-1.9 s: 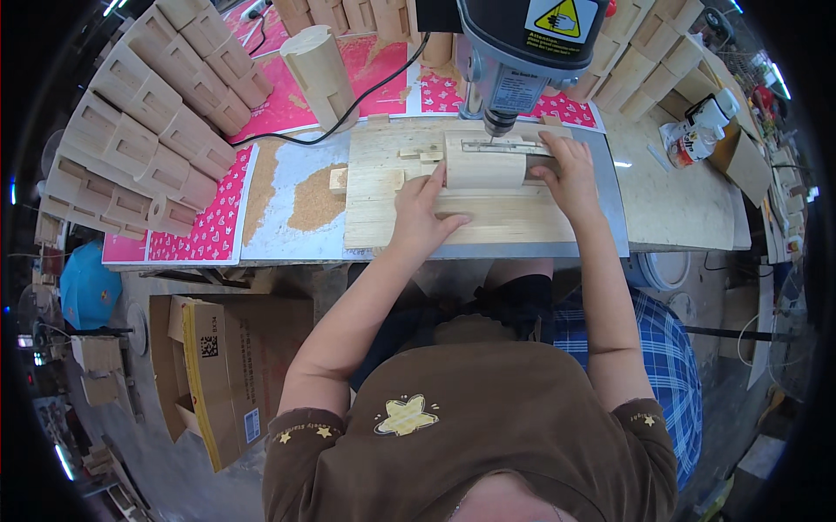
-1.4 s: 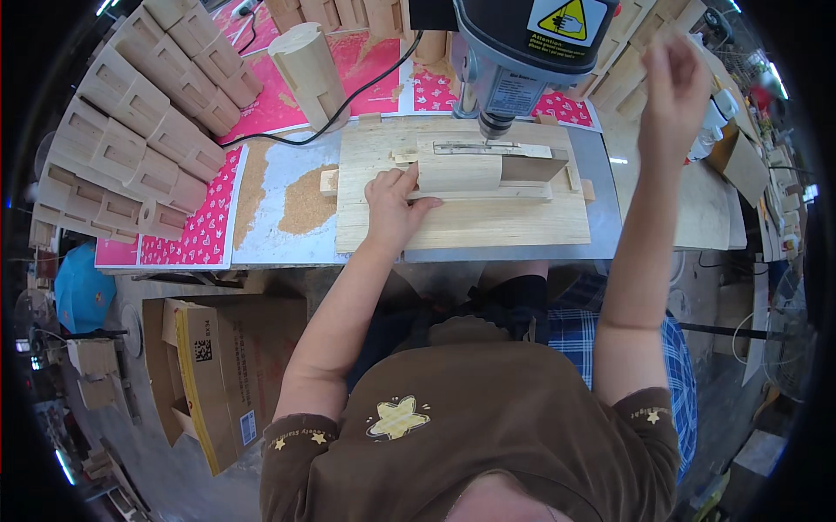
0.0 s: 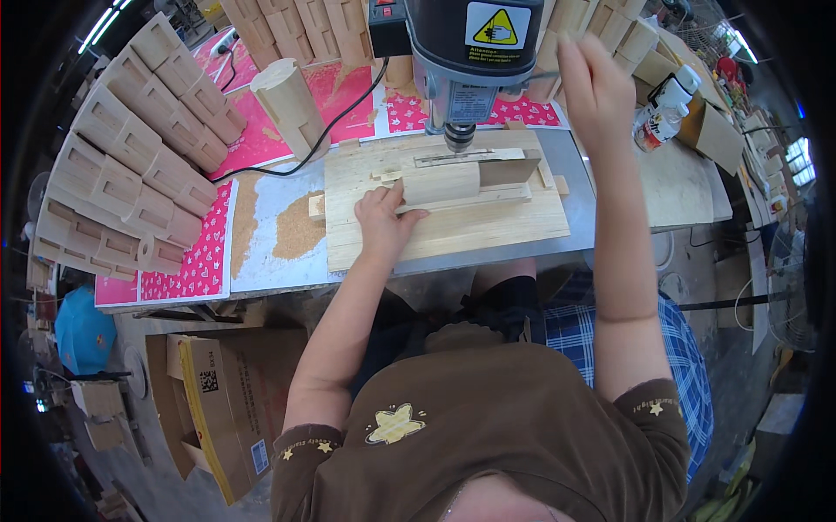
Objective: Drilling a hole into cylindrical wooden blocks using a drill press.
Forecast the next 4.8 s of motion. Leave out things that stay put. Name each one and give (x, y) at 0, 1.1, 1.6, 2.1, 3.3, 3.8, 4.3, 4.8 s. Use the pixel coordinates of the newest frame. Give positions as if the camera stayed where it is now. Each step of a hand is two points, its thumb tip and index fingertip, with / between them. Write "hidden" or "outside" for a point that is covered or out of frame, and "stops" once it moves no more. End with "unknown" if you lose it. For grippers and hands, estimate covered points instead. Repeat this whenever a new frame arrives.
cylindrical wooden block: (440, 179) (465, 176) (466, 176) (287, 232) (133, 237) stops
cylindrical wooden block: (283, 91) (283, 91) (283, 91) (283, 91) (283, 91) (286, 88) (371, 214) (423, 250)
wooden jig with metal guide: (485, 175) (509, 174) (511, 173) (478, 220) (471, 243) (466, 246) (487, 225) (486, 246)
drill press feed lever with red knob: (551, 74) (556, 95) (558, 17) stops
left hand: (427, 216)/(411, 181) (446, 212)/(430, 178) (446, 206)/(434, 185) (267, 246)/(258, 226) (188, 208)/(160, 216) (319, 96)/(259, 95) (356, 247)/(365, 178) (404, 283)/(423, 214)
right hand: (560, 51)/(562, 56) (565, 82)/(554, 88) (527, 144)/(528, 135) (532, 216)/(536, 194) (528, 238)/(528, 223) (516, 240)/(519, 224) (536, 223)/(539, 207) (529, 235)/(530, 221)

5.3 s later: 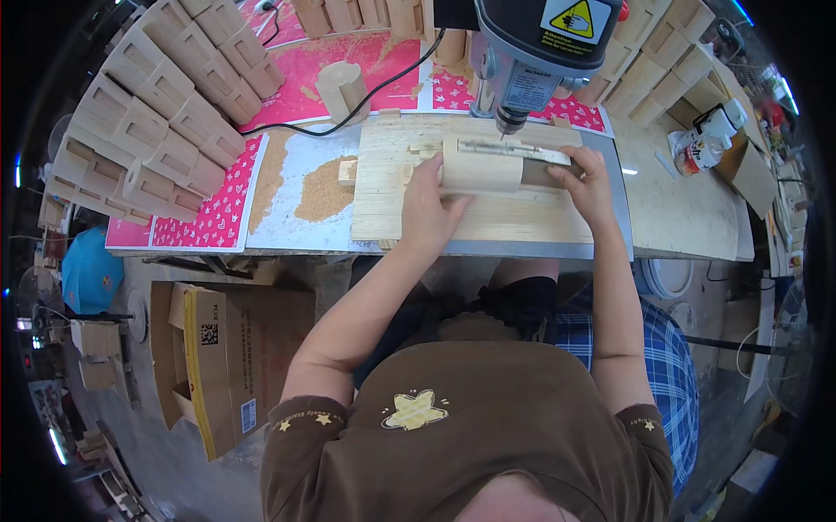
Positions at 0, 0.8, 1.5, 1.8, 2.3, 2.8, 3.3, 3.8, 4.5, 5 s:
cylindrical wooden block: (482, 164) (476, 161) (473, 161) (474, 161) (499, 162) (502, 163) (504, 162) (417, 170) (494, 202) (477, 161)
wooden jig with metal guide: (526, 171) (520, 167) (516, 166) (518, 166) (542, 168) (546, 170) (546, 168) (522, 184) (537, 209) (521, 165)
drill press feed lever with red knob: (618, 18) (622, 14) (587, 113) (583, 122) (608, 45) (581, 124) (617, 20) stops
left hand: (469, 201)/(443, 155) (450, 200)/(438, 162) (447, 199)/(437, 164) (447, 198)/(438, 163) (474, 198)/(463, 165) (477, 199)/(465, 163) (480, 191)/(469, 168) (403, 194)/(393, 186) (472, 229)/(454, 203) (454, 200)/(441, 157)
right hand: (550, 173)/(558, 152) outside/(625, 6) (582, 138)/(578, 135) (572, 142)/(571, 133) (610, 3)/(611, 18) (569, 146)/(566, 142) (607, 14)/(593, 21) (547, 183)/(559, 164) (541, 209)/(549, 186) (536, 159)/(543, 135)

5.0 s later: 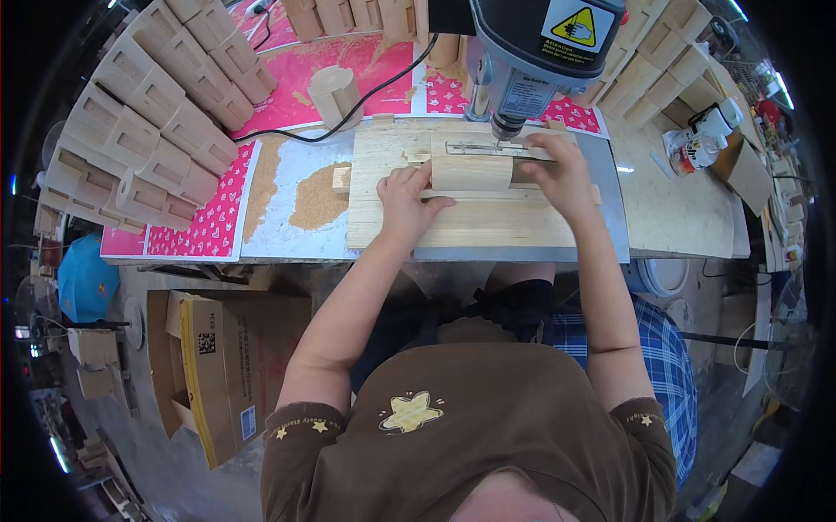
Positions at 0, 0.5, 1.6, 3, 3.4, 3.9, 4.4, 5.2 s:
cylindrical wooden block: (472, 167) (470, 169) (498, 170) (480, 174) (369, 227) (467, 220) (477, 167) (466, 170)
wooden jig with metal guide: (516, 170) (515, 173) (542, 174) (526, 180) (489, 232) (514, 225) (520, 169) (512, 173)
drill press feed lever with red knob: (622, 23) (619, 38) (615, 39) (604, 22) hidden hidden hidden (613, 90)
left hand: (449, 206)/(435, 162) (446, 207)/(435, 164) (471, 205)/(462, 167) (455, 203)/(447, 178) (337, 211)/(340, 230) (448, 240)/(432, 223) (456, 207)/(440, 165) (449, 207)/(436, 166)
right hand: (531, 163)/(538, 139) (623, 11)/(613, 30) outside/(608, 13) (551, 170)/(558, 157) (527, 221)/(535, 198) (524, 222)/(532, 197) (529, 171)/(536, 143) (631, 68)/(619, 72)

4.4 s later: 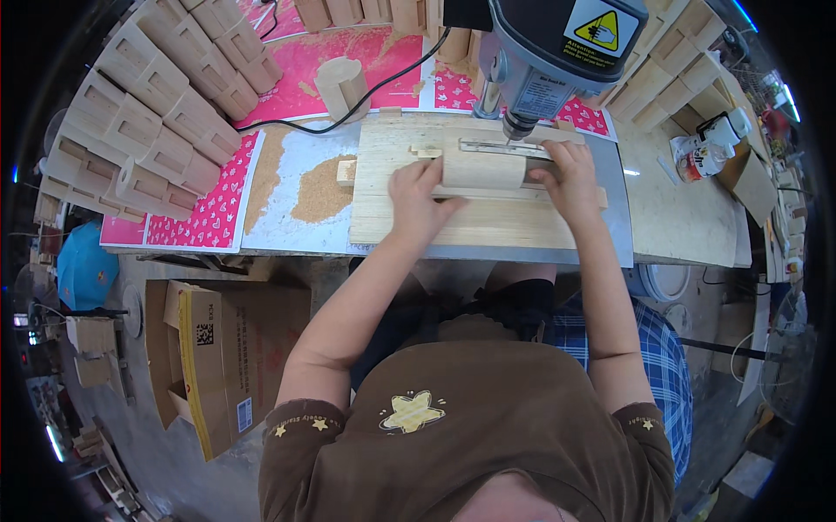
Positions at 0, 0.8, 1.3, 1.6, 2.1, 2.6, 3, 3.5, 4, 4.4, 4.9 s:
cylindrical wooden block: (485, 164) (473, 168) (477, 166) (505, 168) (505, 169) (499, 167) (509, 168) (322, 187) (104, 171) (116, 163) (107, 168)
wooden jig with metal guide: (528, 168) (520, 173) (524, 172) (550, 174) (550, 175) (544, 174) (553, 176) (504, 223) (485, 244) stops
drill press feed lever with red knob: hidden (626, 94) (589, 132) (645, 31) (605, 125) (623, 84) (638, 25) stops
left hand: (462, 204)/(447, 161) (455, 204)/(443, 163) (454, 203)/(441, 163) (474, 202)/(462, 160) (478, 204)/(468, 160) (478, 199)/(467, 166) (483, 197)/(472, 171) (305, 212)/(292, 189) (98, 185)/(85, 174) (106, 166)/(93, 153) (294, 131)/(262, 110)
right hand: (537, 171)/(545, 143) (648, 75)/(634, 77) (579, 156)/(573, 152) (637, 4)/(633, 16) (605, 144)/(599, 147) (636, 63)/(632, 59) (585, 123)/(587, 102) (554, 221)/(564, 200) (539, 243)/(541, 218) stops

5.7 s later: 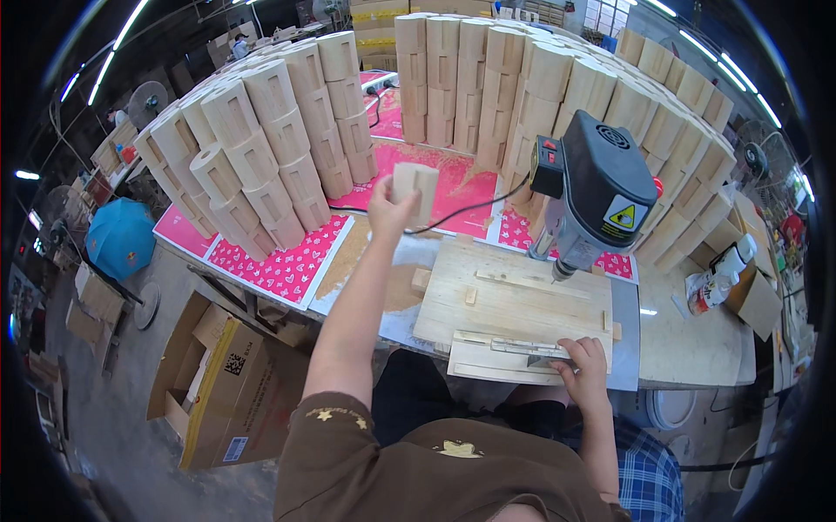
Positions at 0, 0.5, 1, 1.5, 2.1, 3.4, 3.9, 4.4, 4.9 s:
cylindrical wooden block: (413, 194) (473, 313) (480, 314) (521, 320) (525, 292) (520, 294) (541, 298) stops
wooden jig with metal guide: (520, 360) (545, 326) (549, 329) (558, 331) (561, 301) (557, 303) (576, 306) stops
drill press feed lever with red knob: (653, 191) (653, 191) (653, 191) (653, 191) (653, 191) (612, 271) (647, 197) (610, 273) (645, 198)
left hand: (417, 196)/(396, 178) (489, 307)/(483, 283) (498, 304)/(495, 289) (493, 252)/(501, 254) (507, 323)/(498, 288) (498, 313)/(497, 294) (520, 322)/(518, 294) stops
right hand: (555, 364)/(563, 343) (577, 327)/(585, 307) (577, 332)/(585, 313) (566, 334)/(575, 315) (569, 303)/(577, 283) (599, 293)/(597, 283) (649, 161)/(647, 173) (595, 295)/(595, 288) (651, 162)/(647, 171)

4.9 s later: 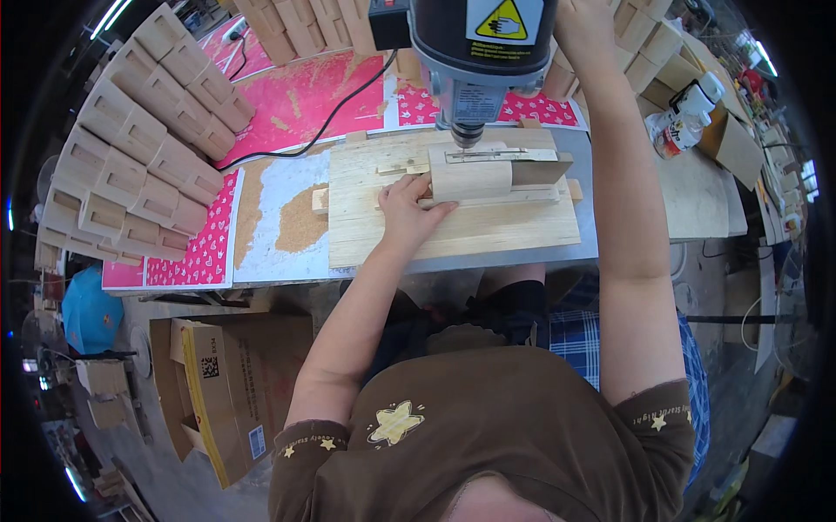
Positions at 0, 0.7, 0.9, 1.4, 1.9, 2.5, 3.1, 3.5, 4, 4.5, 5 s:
cylindrical wooden block: (470, 174) (369, 226) (367, 231) (451, 205) (442, 177) (440, 178) (439, 180) (470, 175) (469, 178) (467, 177) (457, 178)
wooden jig with metal guide: (516, 174) (489, 202) (488, 211) (500, 206) (488, 175) (487, 177) (487, 178) (517, 174) (515, 176) (513, 175) (503, 178)
drill press feed lever with red knob: (560, 26) hidden hidden hidden (579, 8) (574, 8) (541, 130) (568, 25) (551, 125) (575, 67) (574, 8)
left hand: (451, 211)/(439, 179) (358, 249)/(346, 239) (339, 221)/(343, 235) (424, 198)/(419, 211) (431, 217)/(409, 178) unknown
right hand: outside (529, 194)/(532, 174) (534, 200)/(535, 179) (521, 202)/(522, 179) (505, 173)/(507, 147) outside (526, 155)/(522, 150) outside (546, 149)/(542, 146) (578, 36)/(570, 35) (524, 169)/(525, 143)

